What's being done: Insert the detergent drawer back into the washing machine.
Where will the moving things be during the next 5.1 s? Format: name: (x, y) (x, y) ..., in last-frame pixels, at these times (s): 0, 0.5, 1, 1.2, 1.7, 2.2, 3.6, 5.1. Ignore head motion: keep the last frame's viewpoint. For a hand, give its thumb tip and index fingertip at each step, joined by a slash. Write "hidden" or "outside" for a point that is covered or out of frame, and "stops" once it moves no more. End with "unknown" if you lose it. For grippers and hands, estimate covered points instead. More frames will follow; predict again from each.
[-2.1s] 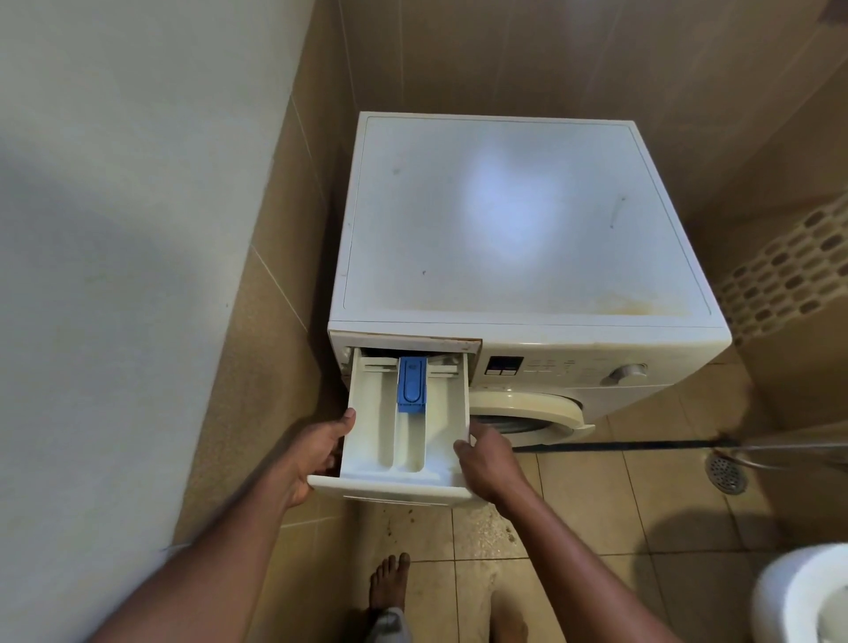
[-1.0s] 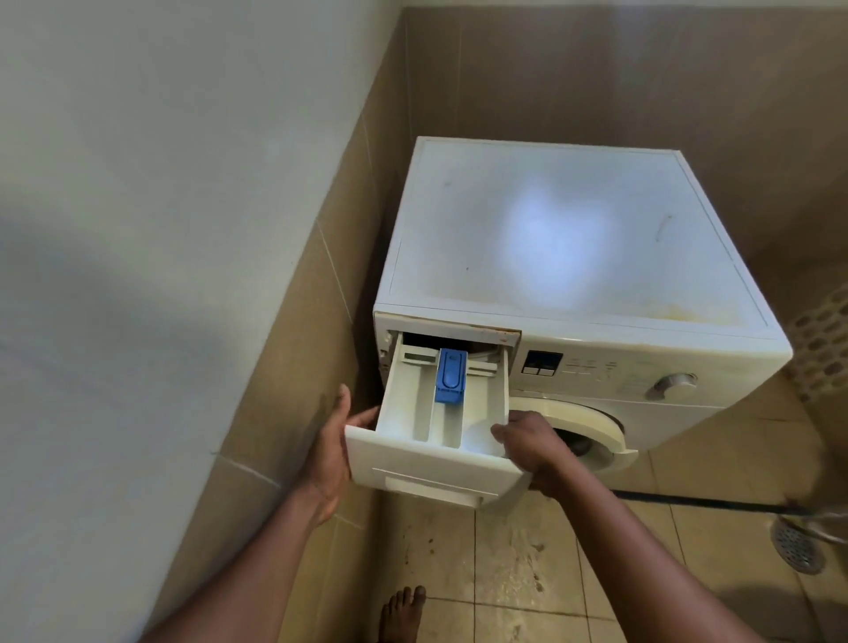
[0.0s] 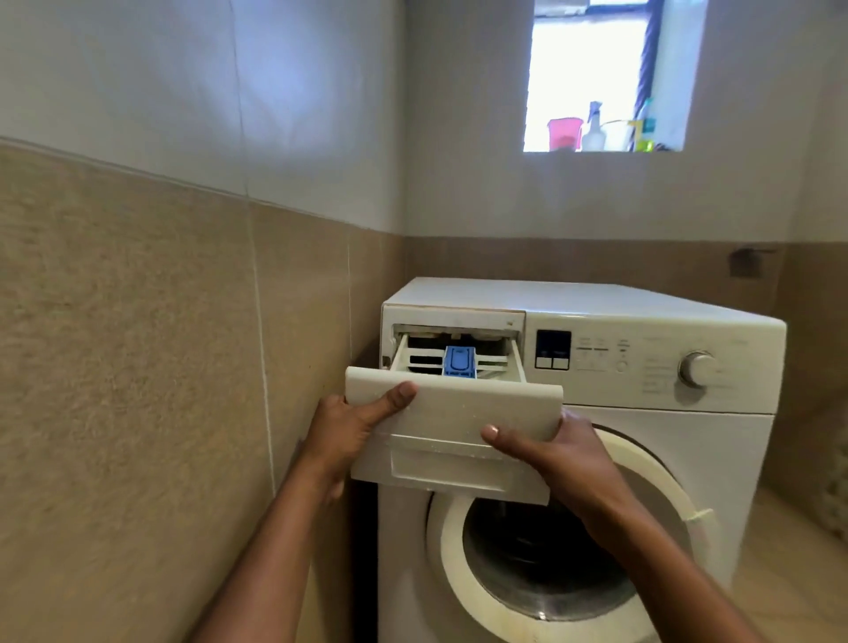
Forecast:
white detergent drawer: (453, 424) (451, 419) (450, 407) (452, 395) (460, 376) (451, 360) (455, 347) (448, 312)
left hand: (413, 394)/(402, 398) (412, 382)/(395, 390) (413, 367)/(399, 380) (419, 353)/(404, 366) (416, 368)/(356, 331) (442, 409)/(418, 354) (446, 344)/(446, 342) (430, 376)/(428, 390)
right hand: (489, 436)/(503, 408) (495, 424)/(498, 398) (498, 405)/(502, 390) (497, 389)/(504, 376) (488, 399)/(536, 327) (473, 424)/(491, 362) (471, 367)/(468, 364) (456, 377)/(455, 377)

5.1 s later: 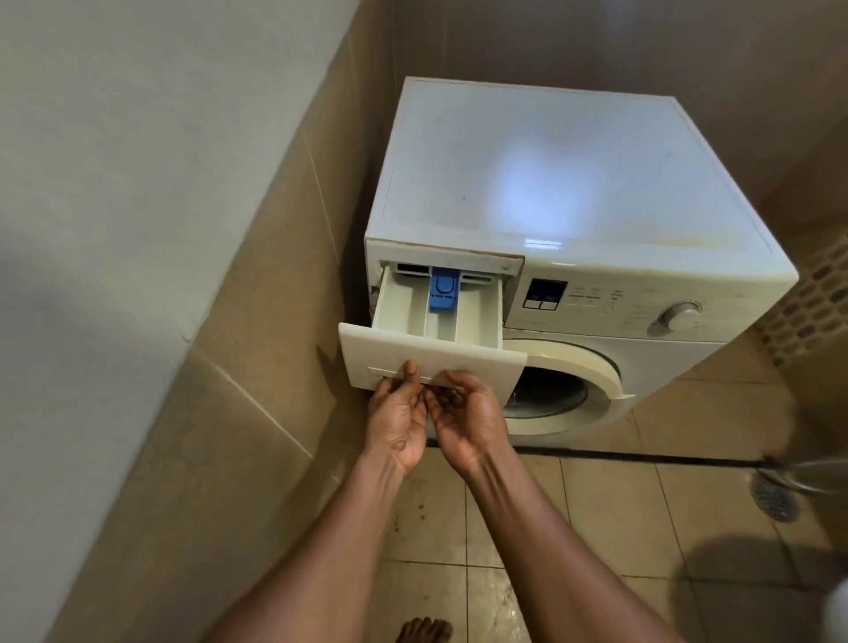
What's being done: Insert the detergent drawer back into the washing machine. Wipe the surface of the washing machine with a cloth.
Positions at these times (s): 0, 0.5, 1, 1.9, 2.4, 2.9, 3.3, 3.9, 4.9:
white detergent drawer: (435, 338) (441, 309) (444, 277) (439, 324) (444, 278) (441, 284) stops
left hand: (417, 368)/(416, 358) (425, 322)/(424, 314) (432, 280)/(430, 278) (423, 353)/(425, 342) (435, 285)/(433, 280) (489, 315)/(486, 311) (837, 334)/(846, 309) unknown
right hand: (440, 377)/(439, 371) (452, 322)/(448, 319) (453, 287)/(452, 284) (448, 351)/(446, 347) (457, 284)/(455, 280) (496, 318)/(497, 310) outside unknown

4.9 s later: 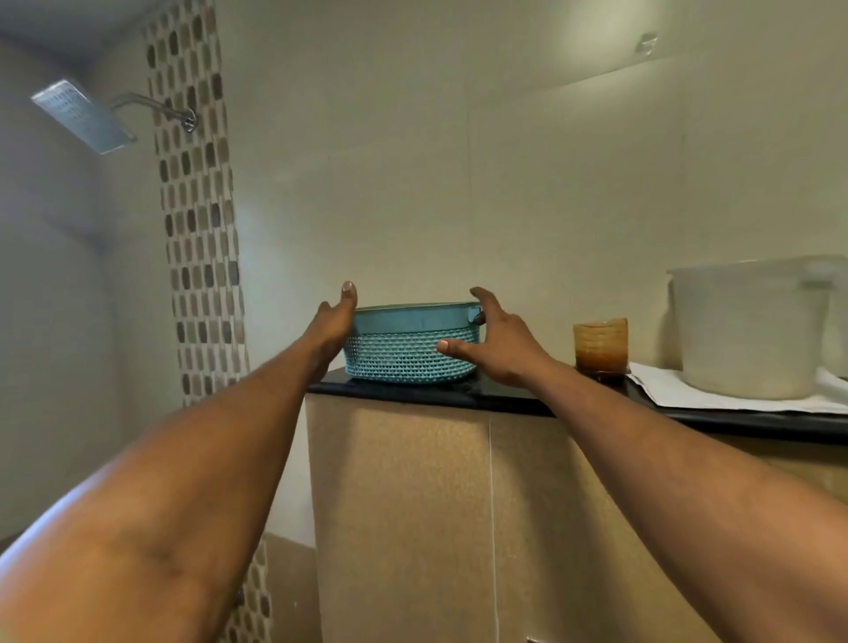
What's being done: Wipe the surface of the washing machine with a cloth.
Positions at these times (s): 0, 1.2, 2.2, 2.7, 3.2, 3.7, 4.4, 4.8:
teal plastic basket: (412, 342) outside hidden hidden hidden hidden hidden hidden
left hand: (350, 280)/(331, 305) outside unknown
right hand: (437, 344)/(473, 287) outside unknown

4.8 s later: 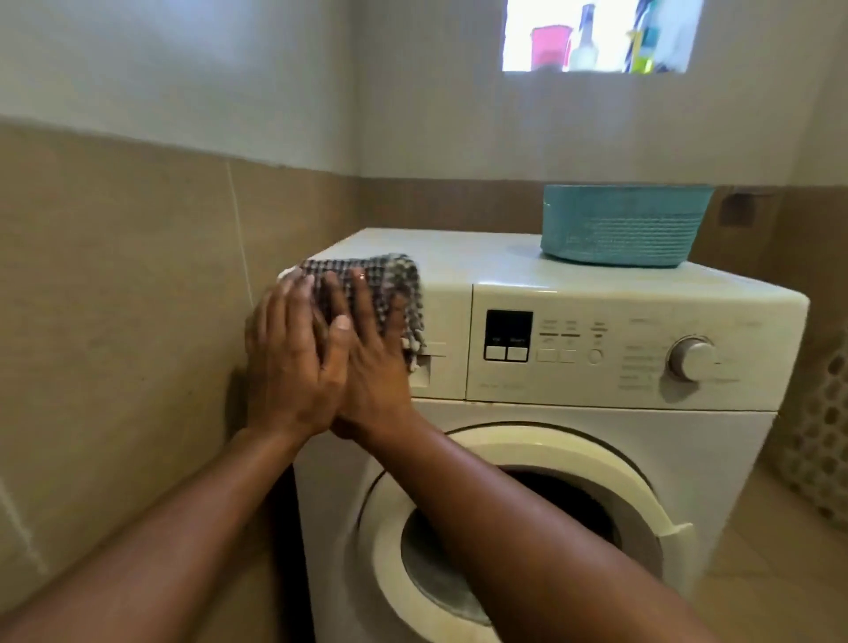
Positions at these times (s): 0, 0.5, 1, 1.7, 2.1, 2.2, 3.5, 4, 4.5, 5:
black and white checkered cloth: (371, 294) (480, 393) (403, 399) (293, 333) (355, 290) (333, 286) (465, 283) (689, 284) (680, 428) (600, 214)
left hand: (339, 317)/(312, 282) (294, 353)/(276, 309) (287, 369)/(266, 320) (269, 337)/(237, 306) (283, 331)/(263, 287) (289, 332)/(272, 287) (434, 303)/(402, 252) (630, 299)/(605, 270) (701, 308)/(682, 286) (541, 227)/(518, 230)
right hand: (306, 378)/(316, 296) (396, 430)/(440, 373) (343, 413)/(385, 358) (287, 397)/(263, 347) (312, 327)/(325, 269) (299, 341)/(298, 278) (395, 356)/(396, 271) (656, 294)/(656, 263) (619, 425)/(689, 439) (544, 267)/(549, 259)

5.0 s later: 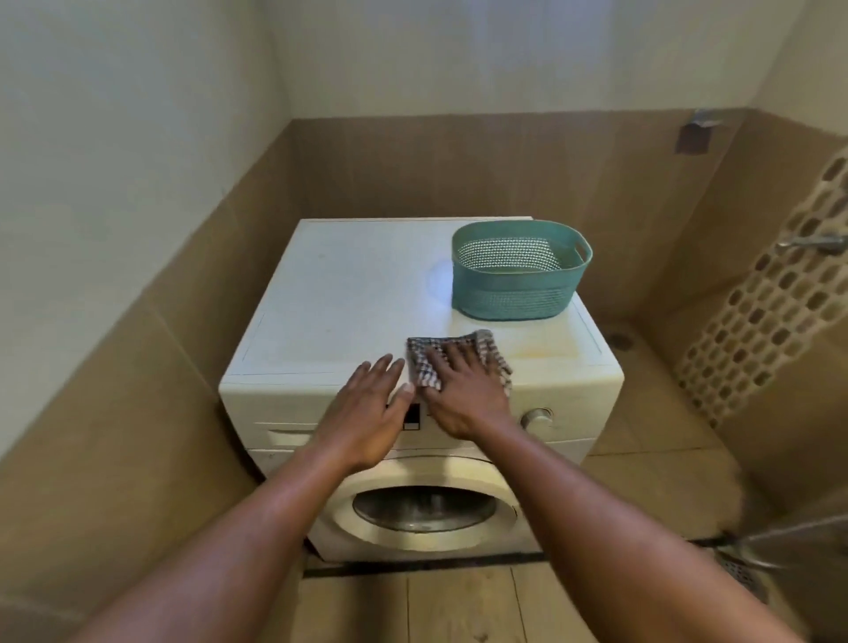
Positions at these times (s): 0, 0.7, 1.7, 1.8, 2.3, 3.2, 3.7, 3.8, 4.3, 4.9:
teal plastic basket: (518, 270) (518, 270) (518, 270) (518, 270) (518, 270) (518, 270) (523, 253) (527, 250) (731, 117) outside
black and white checkered cloth: (458, 358) (478, 348) (388, 344) (418, 313) (571, 192) (509, 276) (517, 265) (517, 265) (517, 265) hidden
left hand: (408, 383)/(402, 353) (453, 353)/(433, 335) (322, 298)/(327, 300) (382, 266)/(381, 267) (543, 183)/(550, 185) (475, 264)/(479, 268) (453, 248)/(444, 254) (455, 246)/(450, 252) (626, 105)/(618, 107) outside
right hand: (424, 378)/(440, 343) (435, 392)/(445, 340) (405, 360)/(381, 344) (441, 318)/(426, 308) (600, 178)/(575, 189) (545, 267)/(533, 273) (581, 250)/(583, 258) (588, 245)/(585, 254) outside unknown

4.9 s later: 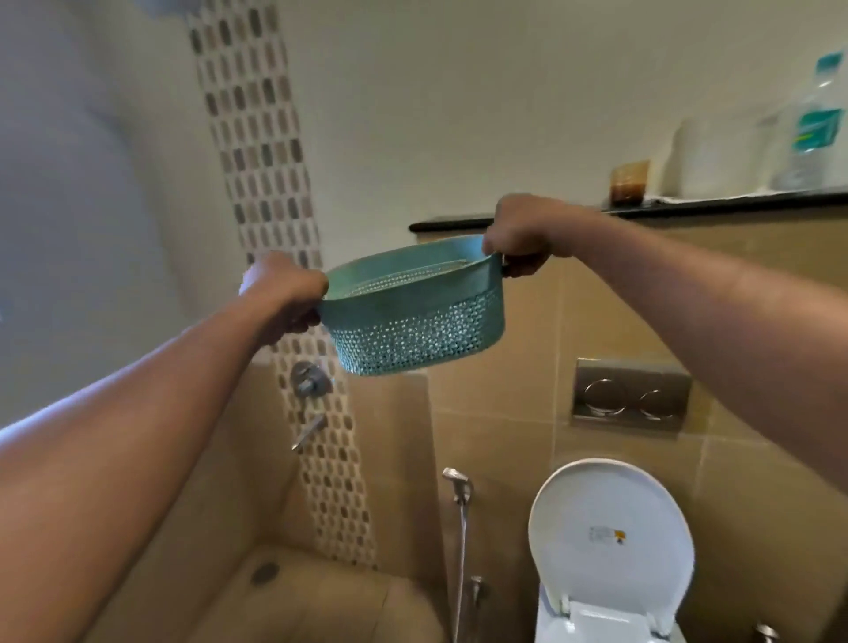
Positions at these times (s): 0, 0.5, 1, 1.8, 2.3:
teal plastic basket: (413, 308) (473, 162) (480, 189) (483, 186) (487, 185)
left hand: (307, 294)/(313, 303) (428, 141)/(423, 142) (440, 160)/(441, 177) (446, 166)/(445, 188) (459, 191)/(441, 190)
right hand: (501, 250)/(497, 260) (536, 132)/(530, 133) (507, 141)/(522, 168) (490, 172)/(522, 189) (501, 164)/(537, 165)

